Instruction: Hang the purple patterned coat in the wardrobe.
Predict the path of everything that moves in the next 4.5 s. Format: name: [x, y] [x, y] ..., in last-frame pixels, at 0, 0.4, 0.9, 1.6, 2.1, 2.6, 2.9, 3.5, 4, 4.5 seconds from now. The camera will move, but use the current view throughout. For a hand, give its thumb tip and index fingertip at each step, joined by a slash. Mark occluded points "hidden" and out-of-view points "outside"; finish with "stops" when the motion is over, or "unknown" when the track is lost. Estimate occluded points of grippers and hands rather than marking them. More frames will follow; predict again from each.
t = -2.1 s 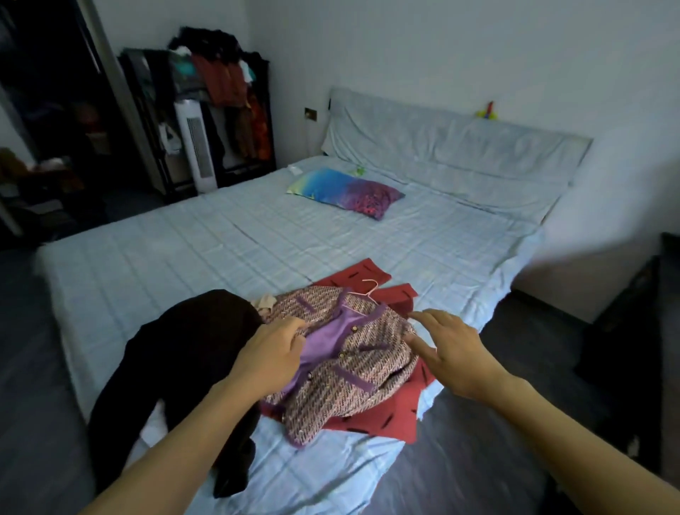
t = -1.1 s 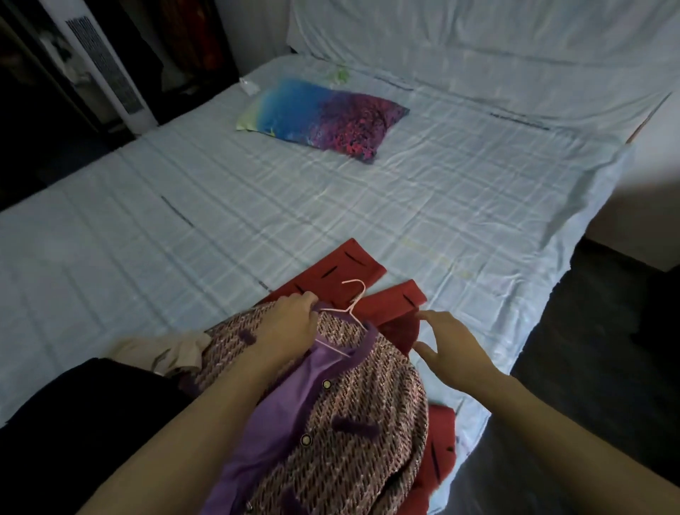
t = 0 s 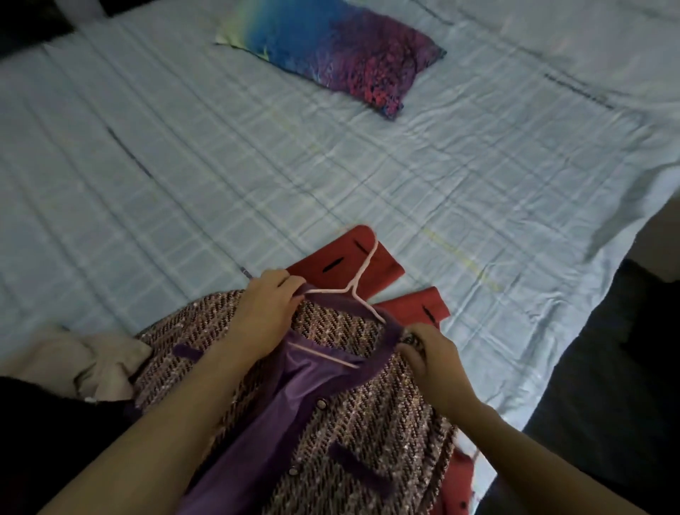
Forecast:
purple patterned tweed coat on a pale hanger: [319, 430] [340, 384] outside hidden hidden hidden hidden hidden hidden hidden
left hand: [297, 298]/[299, 283] [255, 216]/[248, 192] unknown
right hand: [398, 343]/[398, 345] [461, 251]/[459, 242] unknown

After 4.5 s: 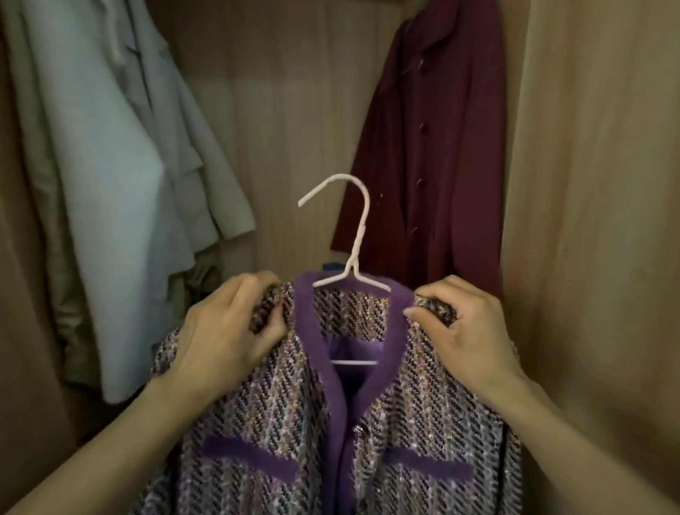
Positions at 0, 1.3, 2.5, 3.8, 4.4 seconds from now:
purple patterned tweed coat on a pale hanger: [340, 414] [350, 117] [399, 123] [424, 162] [424, 162]
left hand: [280, 308]/[277, 280] [296, 28]/[294, 22] [344, 54]/[345, 36] [399, 196]/[401, 183] [372, 175]/[379, 170]
right hand: [405, 309]/[410, 297] [372, 24]/[375, 16] [402, 34]/[409, 13] [417, 167]/[422, 120] [404, 185]/[415, 163]

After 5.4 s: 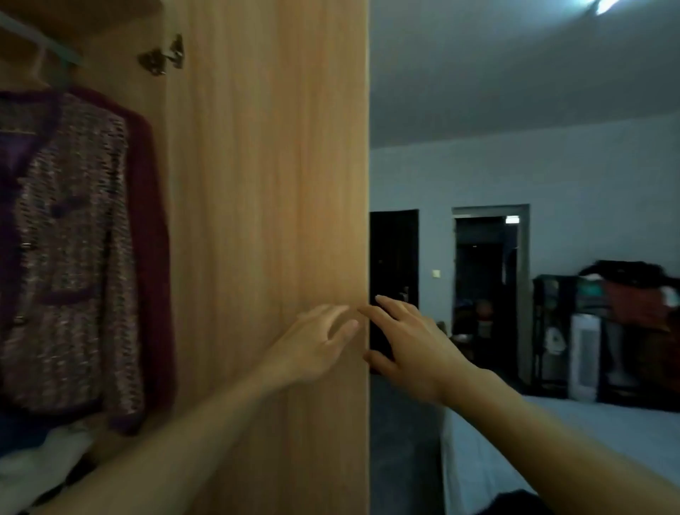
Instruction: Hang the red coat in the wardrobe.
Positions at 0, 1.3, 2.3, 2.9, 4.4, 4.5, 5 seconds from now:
left hand: [356, 321]/[348, 303] outside outside outside outside outside outside
right hand: [362, 349]/[359, 298] outside outside outside outside outside outside

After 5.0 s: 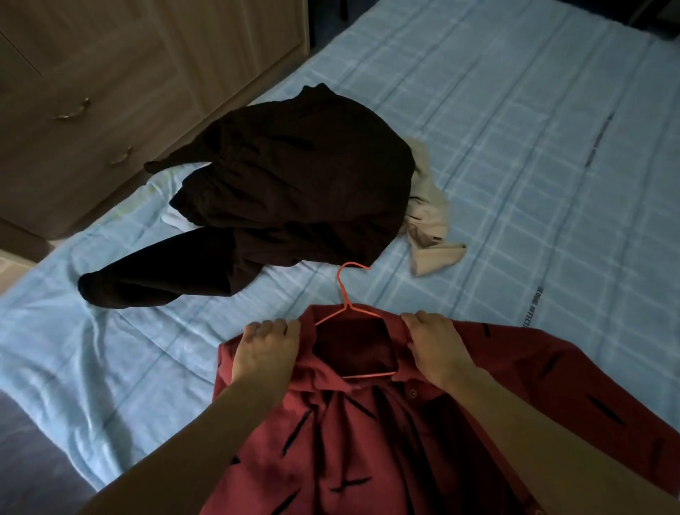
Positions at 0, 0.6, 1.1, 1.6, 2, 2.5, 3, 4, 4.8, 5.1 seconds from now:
red coat with black dashes on an orange hanger: [372, 441] [369, 414] hidden hidden hidden hidden hidden hidden hidden hidden
left hand: [284, 348]/[292, 324] [214, 234]/[236, 197] unknown
right hand: [414, 337]/[401, 314] [516, 199]/[512, 180] unknown

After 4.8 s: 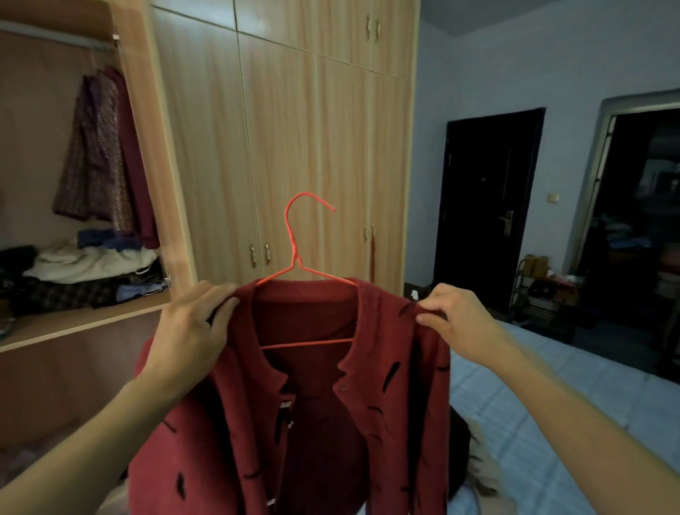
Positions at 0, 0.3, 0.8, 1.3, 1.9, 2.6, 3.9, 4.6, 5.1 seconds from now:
red coat with black dashes on an orange hanger: [308, 414] [282, 447] [142, 455] outside outside [9, 324] outside [7, 236] [25, 223]
left hand: [234, 297]/[238, 290] [189, 329]/[194, 317] outside/[12, 339] outside outside outside outside outside outside
right hand: [416, 319]/[413, 320] [396, 341]/[398, 338] [258, 316]/[262, 313] [44, 323]/[57, 324] outside [32, 259]/[32, 254] outside [43, 208]/[42, 205] [60, 187]/[58, 183]

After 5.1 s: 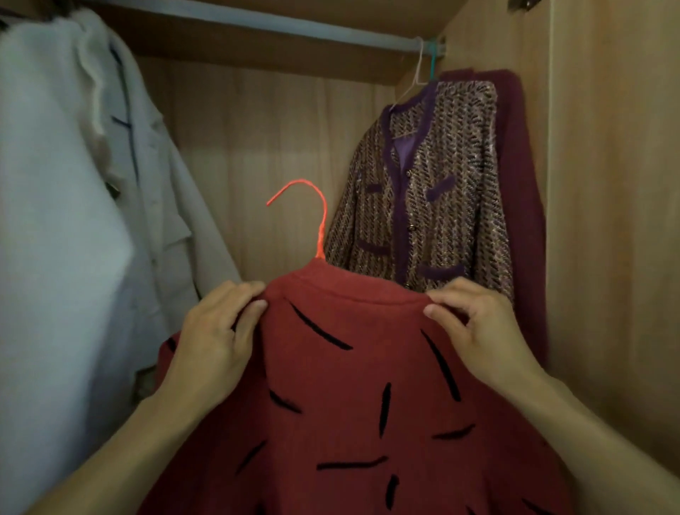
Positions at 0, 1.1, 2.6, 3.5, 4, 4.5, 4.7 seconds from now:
red coat with black dashes on an orange hanger: [351, 409] [355, 266] [392, 170] [425, 207] stops
left hand: [260, 299]/[264, 290] [303, 200]/[302, 201] [357, 111]/[359, 107] [411, 164]/[394, 146] [416, 244]/[406, 219] [392, 244]/[388, 230] [394, 246]/[397, 240]
right hand: [426, 307]/[419, 296] [394, 202]/[392, 202] [422, 97]/[422, 93] [422, 172]/[424, 125] [437, 241]/[424, 199] [417, 251]/[420, 212] [423, 263]/[426, 220]

